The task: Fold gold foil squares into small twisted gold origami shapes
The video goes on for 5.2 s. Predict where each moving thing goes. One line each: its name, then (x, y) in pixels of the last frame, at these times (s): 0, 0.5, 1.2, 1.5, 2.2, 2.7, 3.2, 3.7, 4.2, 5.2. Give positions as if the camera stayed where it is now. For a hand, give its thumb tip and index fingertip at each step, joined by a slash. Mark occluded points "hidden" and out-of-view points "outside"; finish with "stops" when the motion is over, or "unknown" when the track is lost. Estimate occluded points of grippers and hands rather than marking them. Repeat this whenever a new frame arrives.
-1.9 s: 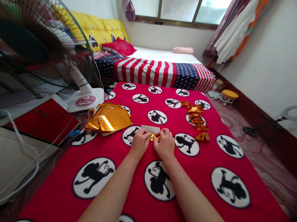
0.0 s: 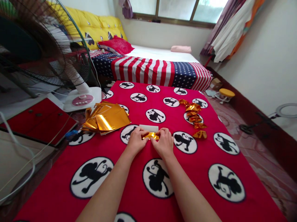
gold foil sheet with white backing: (150, 132) (150, 132) (150, 132) (150, 132) (150, 132) (149, 132) (152, 134) (150, 129) (151, 131) (148, 140)
left hand: (147, 137)/(150, 132) (146, 137)/(150, 133) (146, 137)/(150, 133) (147, 137)/(150, 133) (144, 136)/(150, 133) (145, 135)/(139, 124) (144, 135)/(141, 124) (144, 134)/(142, 124) (146, 134)/(141, 122) (144, 135)/(147, 136)
right hand: (154, 137)/(157, 135) (153, 137)/(156, 135) (156, 136)/(156, 135) (154, 137)/(157, 135) (155, 137)/(156, 135) (156, 136)/(161, 127) (156, 136)/(162, 125) (158, 135)/(168, 123) (156, 136)/(158, 133) (156, 143)/(149, 142)

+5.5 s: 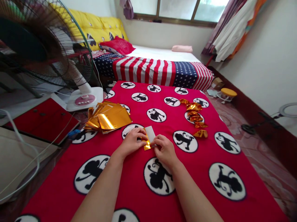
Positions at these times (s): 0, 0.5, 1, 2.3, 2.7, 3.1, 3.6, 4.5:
left hand: (147, 142)/(149, 141) (141, 146)/(148, 144) (140, 144)/(148, 144) (147, 144)/(149, 143) (148, 142)/(148, 143) stops

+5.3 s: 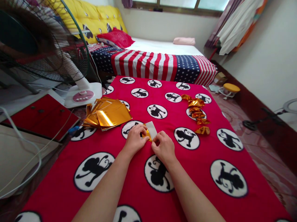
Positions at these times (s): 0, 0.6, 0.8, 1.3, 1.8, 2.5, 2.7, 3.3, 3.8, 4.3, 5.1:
gold foil sheet with white backing: (150, 131) (151, 131) (151, 131) (150, 130) (150, 130) (151, 130) (153, 129) (157, 129) stops
left hand: (147, 137)/(145, 137) (145, 136)/(148, 137) (145, 136)/(148, 137) (145, 136)/(148, 137) (144, 135)/(149, 137) (147, 134)/(150, 136) (150, 134)/(153, 136) stops
right hand: (154, 141)/(155, 144) (152, 141)/(152, 142) (154, 141)/(152, 142) (152, 140)/(153, 139) (155, 142)/(151, 137) (154, 141)/(153, 135) (162, 140)/(160, 130) (163, 140)/(157, 133) (159, 136)/(156, 136) stops

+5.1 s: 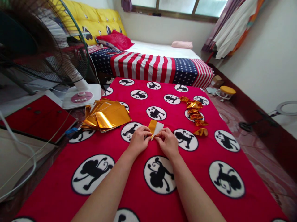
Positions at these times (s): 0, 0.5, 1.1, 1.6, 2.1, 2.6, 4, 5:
gold foil sheet with white backing: (155, 128) (155, 128) (155, 128) (155, 129) (155, 128) (155, 129) (154, 128) (156, 135)
right hand: (156, 136)/(157, 138) (156, 135)/(157, 138) (156, 134)/(157, 135) (156, 134)/(156, 135) (156, 134)/(156, 136) (158, 133)/(158, 134) (155, 131)/(158, 132) (152, 125)/(156, 124)

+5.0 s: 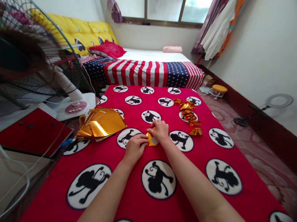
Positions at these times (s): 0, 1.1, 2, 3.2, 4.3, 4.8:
gold foil sheet with white backing: (152, 139) (155, 143) (145, 144) (143, 139) stops
left hand: (147, 143)/(151, 143) (144, 140)/(146, 140) (145, 133)/(148, 136) (142, 149)/(145, 148) (140, 147)/(139, 150) (140, 147)/(138, 150)
right hand: (147, 129)/(152, 128) (163, 139)/(162, 139) (151, 152)/(145, 148) (149, 150)/(145, 147) (146, 143)/(149, 145) (145, 143)/(149, 145)

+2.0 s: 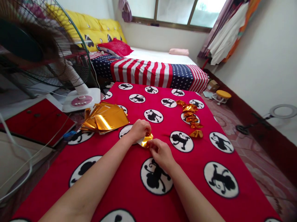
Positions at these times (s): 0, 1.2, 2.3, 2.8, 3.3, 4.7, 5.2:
left hand: (147, 130)/(150, 134) (143, 145)/(145, 145) (141, 143)/(139, 147) (141, 144)/(139, 146) (141, 144)/(144, 142) (135, 137)/(140, 135) (143, 145)/(143, 144)
right hand: (152, 149)/(146, 144) (150, 147)/(146, 143) (147, 140)/(150, 143) (146, 140)/(149, 143) (148, 141)/(149, 142) (147, 142)/(142, 142) (154, 139)/(148, 139)

